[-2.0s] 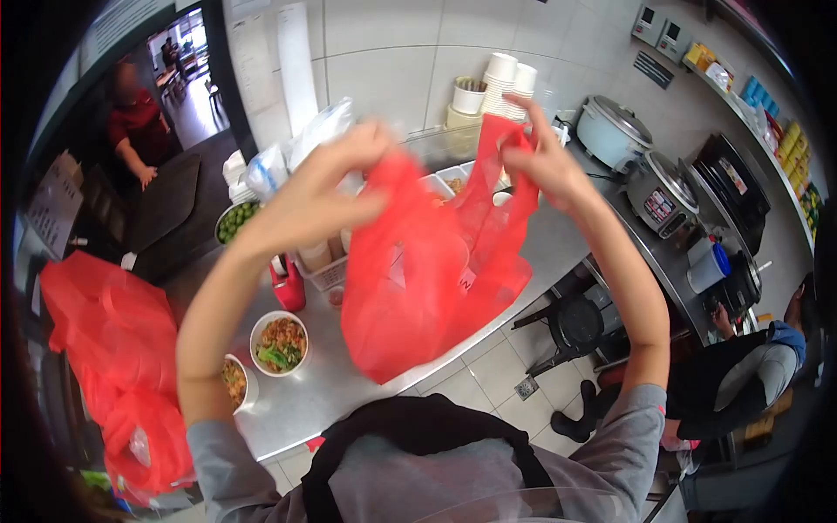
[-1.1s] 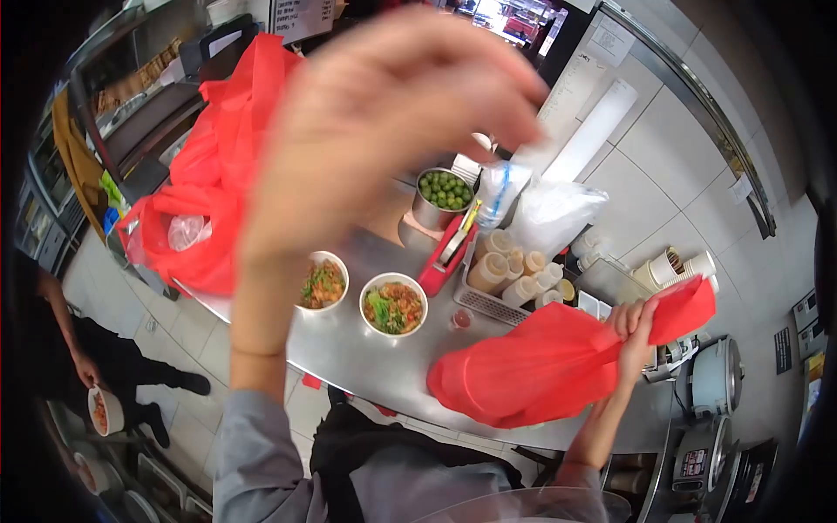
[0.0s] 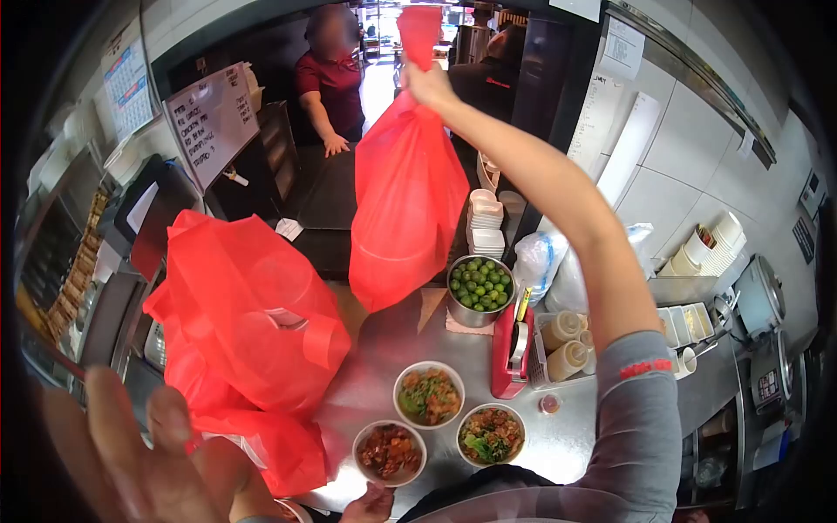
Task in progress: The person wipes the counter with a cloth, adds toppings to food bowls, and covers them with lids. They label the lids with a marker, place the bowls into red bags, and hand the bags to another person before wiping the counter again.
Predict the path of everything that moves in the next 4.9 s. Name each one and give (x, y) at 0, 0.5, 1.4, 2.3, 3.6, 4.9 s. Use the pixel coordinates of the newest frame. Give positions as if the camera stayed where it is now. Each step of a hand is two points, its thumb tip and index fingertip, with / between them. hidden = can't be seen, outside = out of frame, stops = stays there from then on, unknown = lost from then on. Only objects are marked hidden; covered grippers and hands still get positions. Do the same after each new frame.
red takeaway bag: (405, 196) (419, 191) (433, 128) stops
paper bowl of food with greens: (490, 435) (490, 435) (490, 435) (529, 461) (511, 452) (565, 413)
paper bowl of food with greens: (429, 395) (429, 395) (429, 395) (429, 395) (429, 395) (560, 470)
green cloth: (628, 440) (628, 440) (628, 440) (555, 445) (544, 443) (551, 474)
right hand: (399, 54)/(402, 84) (420, 96)/(429, 97) (664, 413)/(661, 407) (544, 428)/(545, 422) (550, 424)/(550, 410) (546, 464)/(540, 457)

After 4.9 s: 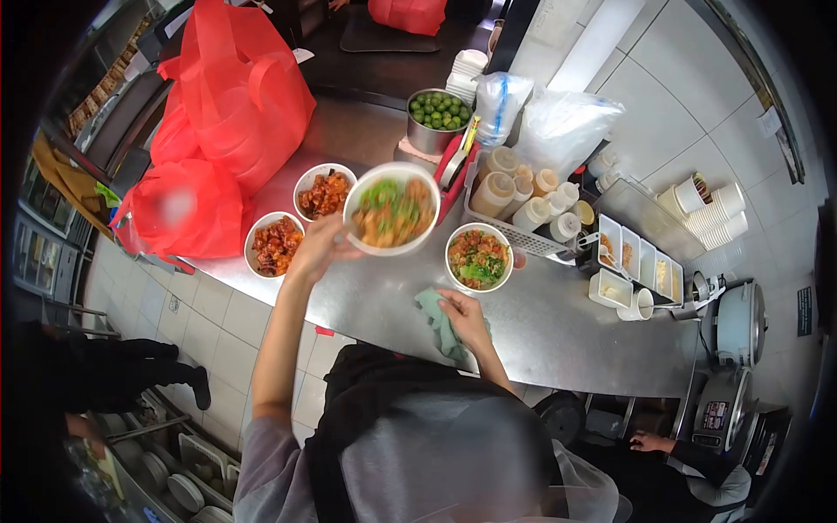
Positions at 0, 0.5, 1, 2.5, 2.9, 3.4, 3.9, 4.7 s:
paper bowl of food with greens: (391, 209) (364, 296) (365, 292) (402, 242) stops
paper bowl of glazed chicken: (275, 245) (275, 245) (275, 245) (275, 249) (382, 267) (565, 299) (581, 298) (580, 300)
green cloth: (442, 322) (420, 303) (417, 294) (492, 312) stops
small white topping spoon: hidden hidden hidden (620, 260) (610, 255) (611, 254) (608, 250) (615, 297)
left hand: (346, 219)/(351, 229) (328, 297)/(332, 303) (327, 290)/(328, 299) (252, 270)/(258, 267) (346, 297)/(356, 271) (546, 305)/(541, 302) (565, 301)/(562, 298) (277, 208)/(276, 208)
right hand: (440, 303)/(436, 294) (397, 266)/(389, 260) (405, 265)/(393, 266) (587, 288)/(589, 281) (621, 259)/(622, 255) (614, 256)/(611, 257) (610, 255)/(609, 252) (612, 316)/(614, 307)

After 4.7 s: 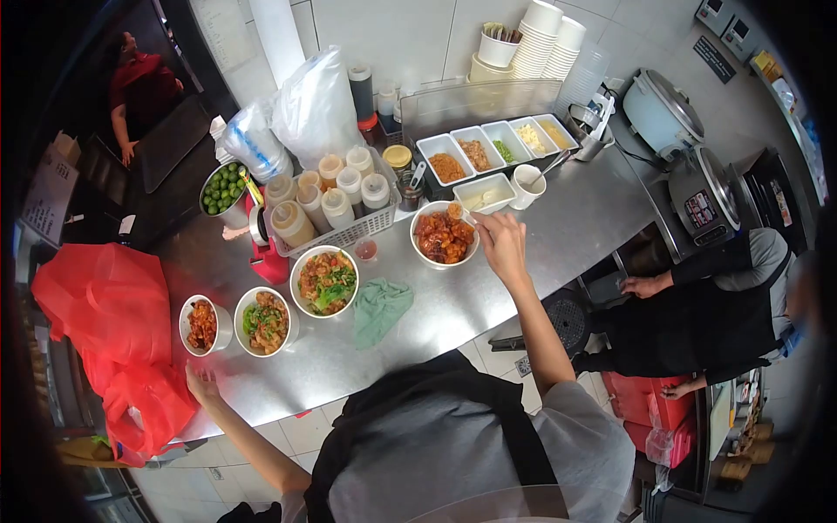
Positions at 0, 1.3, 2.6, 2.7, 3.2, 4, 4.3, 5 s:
paper bowl of glazed chicken: (445, 234) (445, 234) (445, 234) (445, 234) (445, 234) (375, 272) (189, 300) (198, 300)
paper bowl of glazed chicken: (203, 326) (175, 348) (390, 245) (389, 246) (282, 360) (207, 385) (206, 379) (208, 369)
small white topping spoon: (462, 214) (445, 169) (415, 213) (431, 177) (447, 166) hidden hidden hidden
left hand: (184, 361)/(187, 360) (166, 380)/(170, 378) (349, 265)/(352, 271) (349, 269)/(351, 276) (272, 405)/(279, 407) (203, 409)/(205, 413) (193, 397)/(192, 395) (182, 370)/(191, 372)
right hand: (478, 231)/(474, 220) (455, 167)/(454, 167) (447, 224)/(433, 209) (456, 190)/(448, 178) (479, 202)/(491, 209) (430, 277)/(431, 292) (202, 289)/(209, 297) (309, 312)/(309, 305)

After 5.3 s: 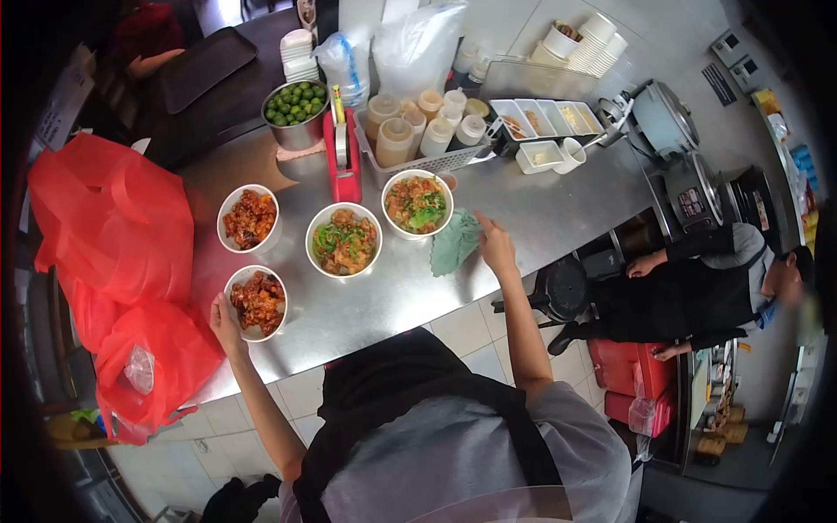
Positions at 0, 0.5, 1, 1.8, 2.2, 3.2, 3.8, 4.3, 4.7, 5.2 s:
paper bowl of glazed chicken: (255, 303) (259, 329) (253, 320) (245, 294) (254, 289) stops
green cloth: (455, 242) (381, 318) (305, 322) (295, 331) (331, 313) (370, 294) stops
clear plastic lid: hidden hidden hidden hidden hidden hidden (114, 377) (247, 380) (241, 357) (257, 214)
clear plastic lid: hidden hidden hidden hidden hidden hidden (110, 375) (243, 380) (234, 362) (228, 339)
left hand: (220, 296)/(229, 294) (240, 294)/(245, 297) (227, 286)/(235, 291) (254, 327)/(263, 321) (106, 363)/(110, 347) (70, 271)/(72, 266) (83, 361)/(80, 347) (195, 387)/(215, 363) (200, 377)/(206, 356) (198, 329)/(201, 320)
right hand: (485, 237)/(481, 224) (348, 318)/(357, 308) (256, 297)/(254, 288) (275, 313)/(276, 309) (345, 327)/(329, 319) (369, 314)/(364, 306) (253, 325)/(248, 307) (232, 361)/(209, 348) (228, 321)/(213, 307) (272, 187)/(270, 184)

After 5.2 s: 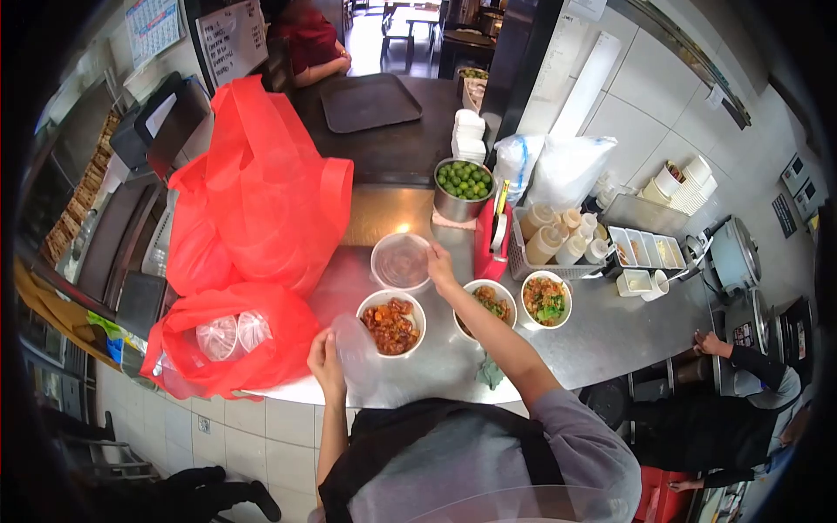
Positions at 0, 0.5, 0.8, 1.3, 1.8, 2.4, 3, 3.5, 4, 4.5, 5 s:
paper bowl of glazed chicken: (391, 324) (391, 324) (391, 323) (392, 343) stops
clear plastic lid: (354, 356) (389, 323) (391, 321) (392, 340) stops
left hand: (329, 335)/(334, 329) (357, 310)/(359, 304) (363, 309)/(363, 300) (369, 314)/(356, 306) (375, 252)/(371, 244) (358, 302)/(356, 275) (201, 230)/(200, 218) (184, 221)/(184, 214) (183, 220)/(184, 211) (181, 227)/(180, 217) (107, 239)/(102, 224)
right hand: (430, 244)/(426, 240) (414, 282)/(423, 264) (411, 312)/(420, 298) (412, 311)/(420, 306) (384, 256)/(387, 230) (381, 265)/(389, 234) (392, 249)/(400, 229) (391, 248)/(402, 233) (395, 250)/(406, 229) (394, 249)/(408, 230) (398, 239)/(430, 218)

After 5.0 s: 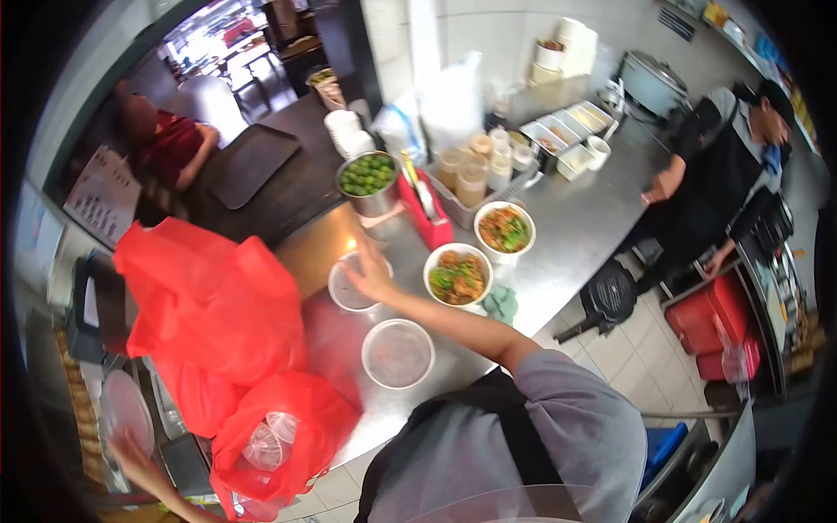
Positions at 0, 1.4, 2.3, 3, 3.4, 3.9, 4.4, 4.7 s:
paper bowl of food with greens: (504, 230) (504, 230) (504, 230) (503, 234) (514, 243) (521, 238) stops
green cloth: (500, 303) (500, 303) (500, 303) (500, 303) (500, 303) (500, 303) (499, 309) (561, 264)
clear plastic lid: (127, 416) (455, 275) (448, 280) stops
clear plastic lid: (127, 416) (516, 228) (516, 228) (505, 233) (515, 241) (522, 237) stops
left hand: (124, 438)/(112, 429) (428, 264)/(425, 256) (418, 263)/(414, 248) (466, 220)/(471, 220) (490, 221)/(471, 223) (493, 234)/(481, 230) (428, 260)/(426, 246) (414, 280)/(407, 261)
right hand: (340, 268)/(354, 231) (467, 259)/(467, 232) (471, 254)/(466, 229) (519, 208)/(514, 202) (529, 216)/(531, 211) (525, 211)/(529, 194) (513, 321)/(504, 307) (567, 267)/(560, 254)

